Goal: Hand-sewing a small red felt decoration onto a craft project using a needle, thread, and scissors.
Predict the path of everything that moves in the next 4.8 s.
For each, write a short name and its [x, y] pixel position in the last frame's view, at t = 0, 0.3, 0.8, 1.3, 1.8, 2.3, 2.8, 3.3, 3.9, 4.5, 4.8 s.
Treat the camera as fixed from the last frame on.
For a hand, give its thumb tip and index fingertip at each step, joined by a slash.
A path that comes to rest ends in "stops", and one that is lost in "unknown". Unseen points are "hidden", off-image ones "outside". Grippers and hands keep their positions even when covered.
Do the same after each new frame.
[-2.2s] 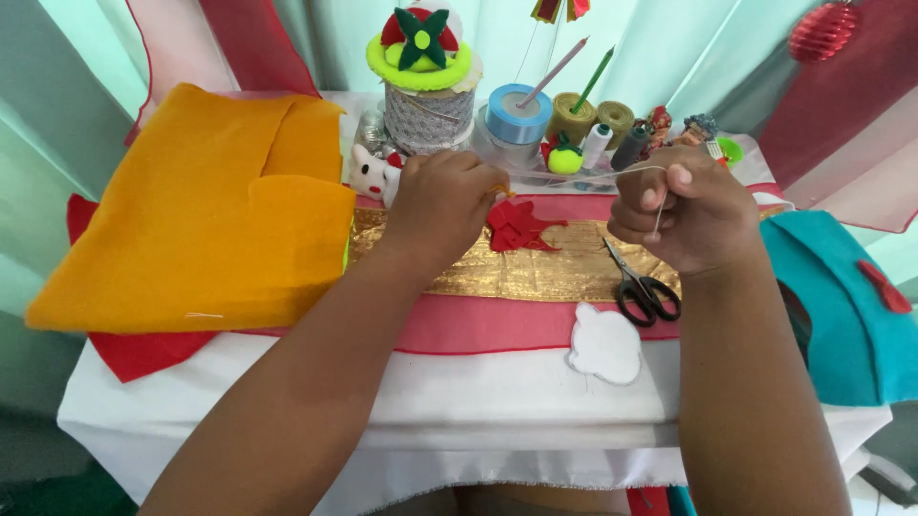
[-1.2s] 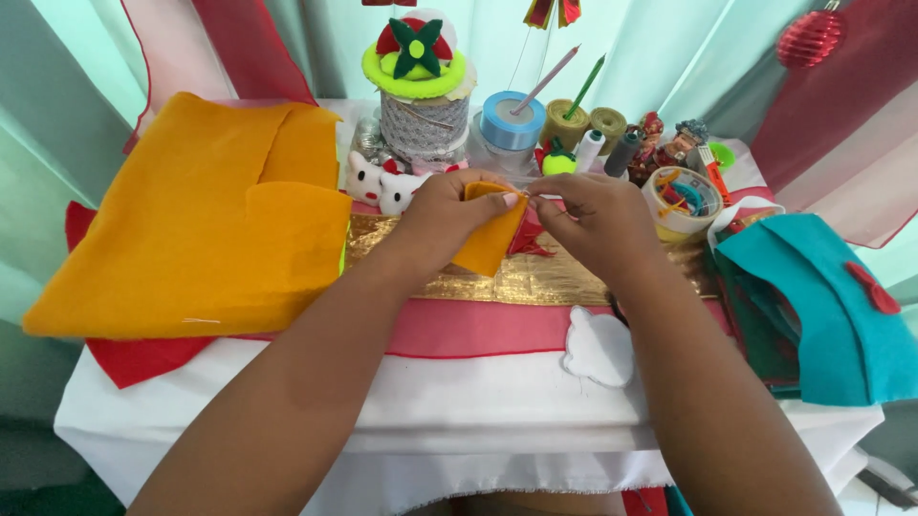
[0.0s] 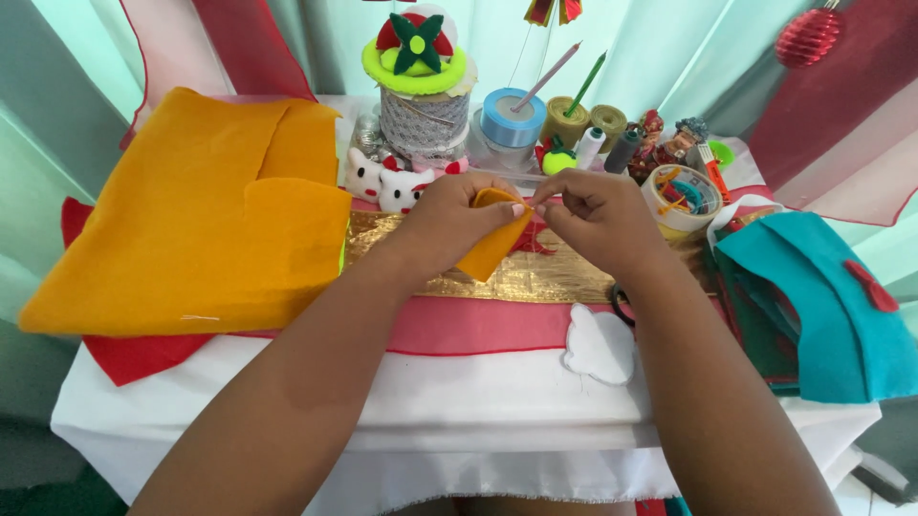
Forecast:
right hand: [550, 210]/[532, 201] [551, 211]/[534, 204] [546, 219]/[532, 211] [542, 216]/[535, 210] [549, 193]/[527, 182] [551, 200]/[539, 197] [555, 198]/[544, 183] [550, 220]/[540, 203] [543, 226]/[536, 218] stops

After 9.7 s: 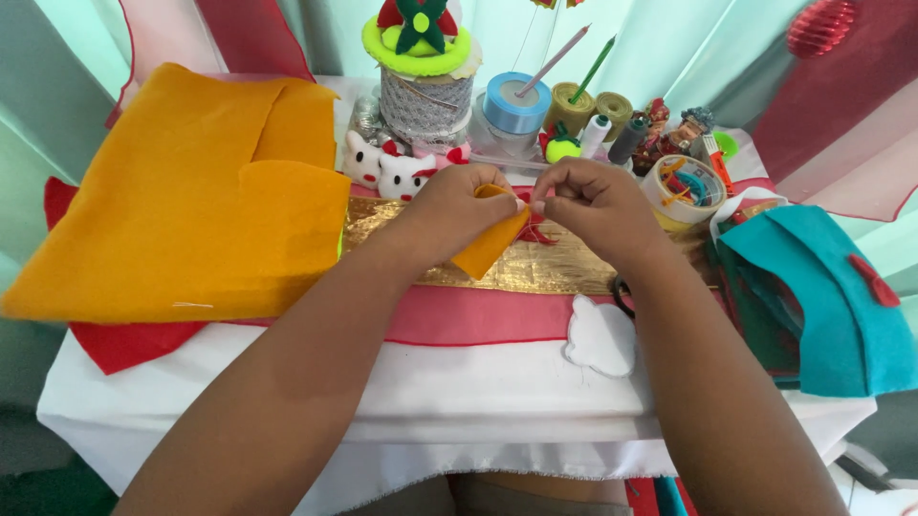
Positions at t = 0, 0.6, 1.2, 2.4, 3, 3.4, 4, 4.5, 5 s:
small orange felt piece: [491, 236] [505, 234] [512, 252] [495, 163] [494, 190] [494, 189] [499, 174] [502, 180] [505, 210]
needle with white thread: [532, 205] [549, 208] [545, 203] [530, 166] [523, 180] [522, 178] [523, 175] [526, 176] [539, 171]
left hand: [515, 200]/[512, 204] [526, 207]/[536, 204] [539, 225]/[547, 222] [508, 157]/[510, 150] [506, 163]/[515, 157] [508, 166]/[516, 161] [511, 171]/[520, 163] [517, 181]/[524, 167] [525, 185]/[532, 178]
right hand: [541, 206]/[531, 194] [557, 216]/[536, 192] [543, 198]/[533, 189] [551, 173]/[536, 172] [532, 185]/[511, 184] [533, 185]/[512, 185] [533, 187]/[518, 192] [529, 181]/[522, 195] [557, 159]/[543, 159]

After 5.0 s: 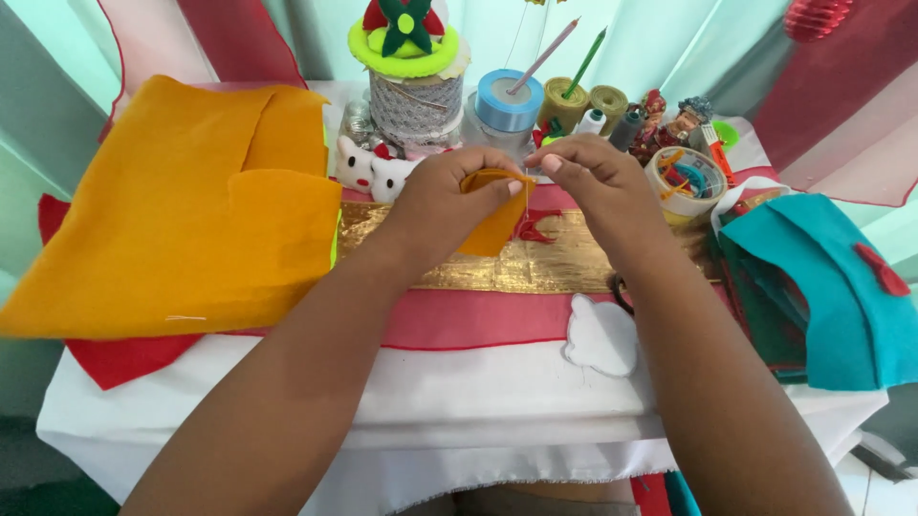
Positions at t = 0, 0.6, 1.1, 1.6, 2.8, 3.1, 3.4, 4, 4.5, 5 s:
small orange felt piece: [496, 212] [475, 189] [459, 186] [486, 189] [507, 199] [509, 202] [503, 186] [487, 161] [477, 155] [473, 153]
needle with white thread: [529, 171] [512, 194] [566, 165] [545, 166] [565, 193] [526, 210] [534, 197] [520, 224] [524, 281] [521, 301]
left hand: [515, 186]/[523, 178] [480, 156]/[488, 151] [462, 153]/[466, 149] [491, 170]/[508, 163] [510, 191]/[516, 182] [513, 195]/[516, 187] [501, 183]/[508, 178] [479, 155]/[481, 152] [469, 156]/[475, 147] [466, 155]/[470, 145]
right hand: [547, 158]/[533, 158] [511, 212]/[509, 202] [595, 169]/[584, 165] [558, 172]/[558, 147] [588, 139]/[579, 136] [534, 221]/[514, 210] [544, 203]/[531, 196] [526, 240]/[507, 236] [530, 296]/[505, 297] [534, 317]/[501, 324]

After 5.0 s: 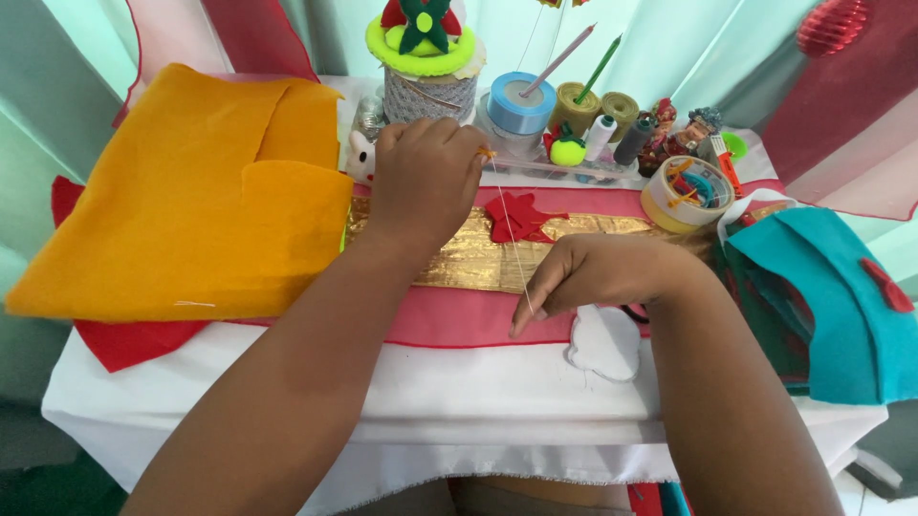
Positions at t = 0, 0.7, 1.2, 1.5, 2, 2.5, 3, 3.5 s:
small orange felt piece: [485, 152] [507, 192] [505, 197] [501, 177] [496, 168] [495, 172] stops
needle with white thread: [528, 300] [542, 181] [541, 172] [573, 140] [543, 170] [539, 177] stops
left hand: [477, 153]/[482, 145] [520, 174]/[527, 161] [520, 163]/[530, 163] [509, 149]/[517, 151] [503, 155]/[505, 157] [501, 152]/[504, 153] stops
right hand: [539, 316]/[506, 322] [539, 198]/[537, 164] [542, 175]/[539, 154] [588, 157]/[581, 132] [557, 177]/[572, 129] [551, 183]/[569, 134] [549, 184]/[565, 138] [548, 185]/[564, 140]

